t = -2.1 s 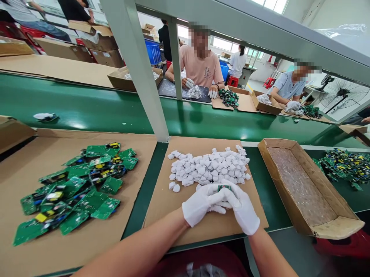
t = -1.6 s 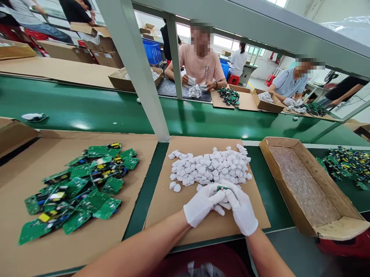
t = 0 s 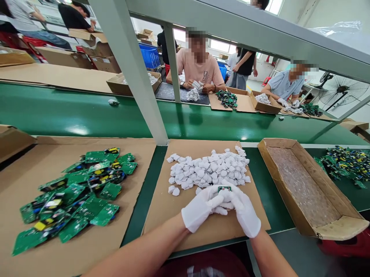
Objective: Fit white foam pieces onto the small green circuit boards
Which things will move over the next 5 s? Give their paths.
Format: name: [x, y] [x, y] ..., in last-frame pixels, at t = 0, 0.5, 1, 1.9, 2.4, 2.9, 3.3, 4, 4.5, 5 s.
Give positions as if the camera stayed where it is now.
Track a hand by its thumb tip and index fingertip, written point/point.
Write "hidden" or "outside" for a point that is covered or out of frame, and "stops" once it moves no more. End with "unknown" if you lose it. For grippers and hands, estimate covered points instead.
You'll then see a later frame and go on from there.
small green circuit board: [224, 189] [228, 191] [223, 177] [143, 134] stops
small green circuit board: hidden hidden hidden hidden hidden hidden [207, 190] [223, 201] [226, 198] [227, 197]
left hand: [229, 195]/[235, 194] [228, 194]/[230, 199] [221, 185]/[221, 181] [182, 151]/[185, 141] [112, 197]/[120, 183] [119, 187]/[125, 182] [205, 181]/[208, 184] [224, 191]/[225, 196] stops
right hand: [227, 191]/[221, 180] [223, 202]/[224, 181] [242, 180]/[243, 178] [253, 188]/[251, 186] unknown

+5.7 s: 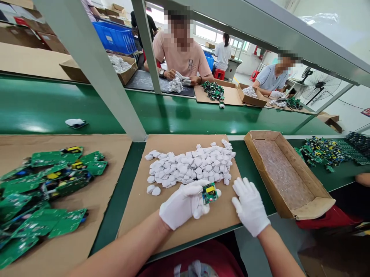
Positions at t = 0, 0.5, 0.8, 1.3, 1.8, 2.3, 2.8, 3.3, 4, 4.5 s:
white foam piece: hidden [209, 219] [222, 197] [227, 188] [215, 191] [211, 192] [209, 193] [212, 195] [212, 197] hidden
left hand: [202, 189]/[212, 187] [205, 190]/[213, 178] [204, 194]/[209, 177] [210, 189]/[214, 180] [212, 194]/[216, 181] [215, 194]/[218, 188] [214, 193]/[214, 193] [216, 194]/[221, 189] [213, 191]/[217, 199] [211, 192]/[218, 189]
right hand: [236, 199]/[232, 185] [212, 223]/[212, 210] [222, 198]/[221, 193] [226, 188]/[227, 182] [219, 193]/[217, 190] [213, 194]/[207, 186] [209, 195]/[207, 190] [214, 200]/[213, 186] [208, 200]/[208, 185] [211, 192]/[208, 179]

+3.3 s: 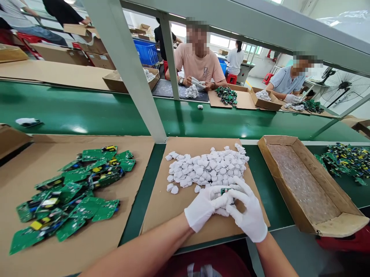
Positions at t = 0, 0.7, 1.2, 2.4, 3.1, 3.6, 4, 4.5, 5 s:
small green circuit board: [224, 192] [228, 195] [226, 198] [228, 188] [227, 192] [224, 187] [226, 185] [228, 189] [230, 167]
white foam piece: [228, 198] [228, 199] hidden [228, 192] [225, 192] [223, 192] [226, 191] [227, 195] [219, 171]
left hand: [232, 197]/[236, 192] [229, 194]/[232, 202] [227, 195]/[233, 192] [229, 194]/[235, 186] [232, 202]/[235, 187] [231, 195]/[233, 190] [229, 191]/[236, 190] [233, 200]/[237, 191] [218, 170]/[216, 157]
right hand: [229, 203]/[229, 189] [223, 203]/[222, 187] [226, 194]/[223, 182] [228, 191]/[222, 184] [226, 190]/[220, 190] [226, 190]/[219, 189] [223, 192]/[222, 197] [229, 191]/[220, 190] [243, 184]/[245, 176]

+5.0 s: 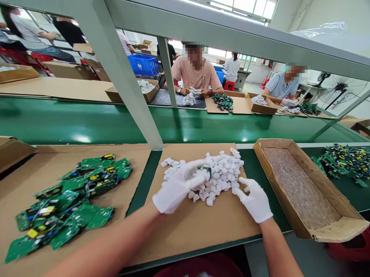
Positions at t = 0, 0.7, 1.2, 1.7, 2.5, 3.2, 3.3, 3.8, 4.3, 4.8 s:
small green circuit board: [204, 170] [187, 135] outside stops
small green circuit board: hidden hidden hidden hidden [210, 197] [209, 199] [207, 200] [208, 198] [213, 211] [209, 190]
white foam piece: [203, 175] [69, 146] outside stops
white foam piece: hidden hidden hidden hidden hidden hidden hidden [207, 218] [221, 203] [216, 203]
white foam piece: hidden hidden [233, 194] [235, 192] [238, 188] stops
left hand: [207, 174]/[207, 162] [191, 132]/[189, 130] [133, 180]/[142, 168] [103, 224]/[115, 205] [207, 189]/[219, 187] [208, 192]/[215, 188] [207, 191]/[215, 187] [205, 197]/[211, 191] [214, 202]/[216, 199] [205, 192]/[210, 186]
right hand: [237, 188]/[240, 180] [237, 189]/[236, 190] [237, 202]/[240, 201] unknown

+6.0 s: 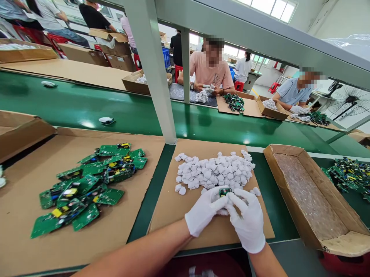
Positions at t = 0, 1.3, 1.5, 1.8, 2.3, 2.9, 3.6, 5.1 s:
small green circuit board: [225, 193] [226, 195] [225, 194] [224, 192] [227, 193] [226, 201] [226, 198] [227, 191]
left hand: [232, 199]/[234, 192] [228, 194]/[234, 195] [227, 193]/[234, 189] [230, 194]/[234, 192] [230, 195]/[234, 199] [227, 200]/[229, 197] [229, 202]/[232, 196] [228, 192]/[236, 197]
right hand: [232, 201]/[228, 195] [228, 202]/[230, 183] [226, 203]/[223, 189] [223, 205]/[220, 191] [228, 197]/[224, 185] [228, 199]/[224, 186] [231, 196]/[224, 185] [229, 194]/[221, 191]

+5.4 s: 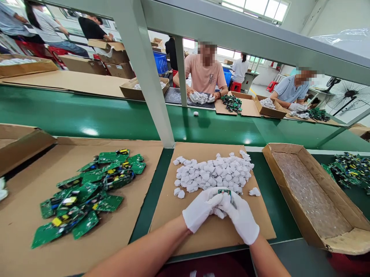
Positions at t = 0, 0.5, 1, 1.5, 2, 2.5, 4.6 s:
small green circuit board: [224, 192] [224, 191] [225, 191] [226, 193] [206, 141] hidden [139, 139]
white foam piece: [224, 198] [224, 196] [224, 197] [225, 198] [208, 145] hidden [138, 136]
left hand: [227, 195]/[233, 199] [228, 194]/[233, 200] [225, 192]/[234, 199] [229, 197]/[235, 200] [215, 144]/[214, 143] unknown
right hand: [224, 198]/[218, 197] [226, 195]/[219, 198] [228, 194]/[217, 197] [225, 199]/[220, 199] [242, 198]/[242, 179] [244, 197]/[243, 182] [211, 229]/[196, 219]

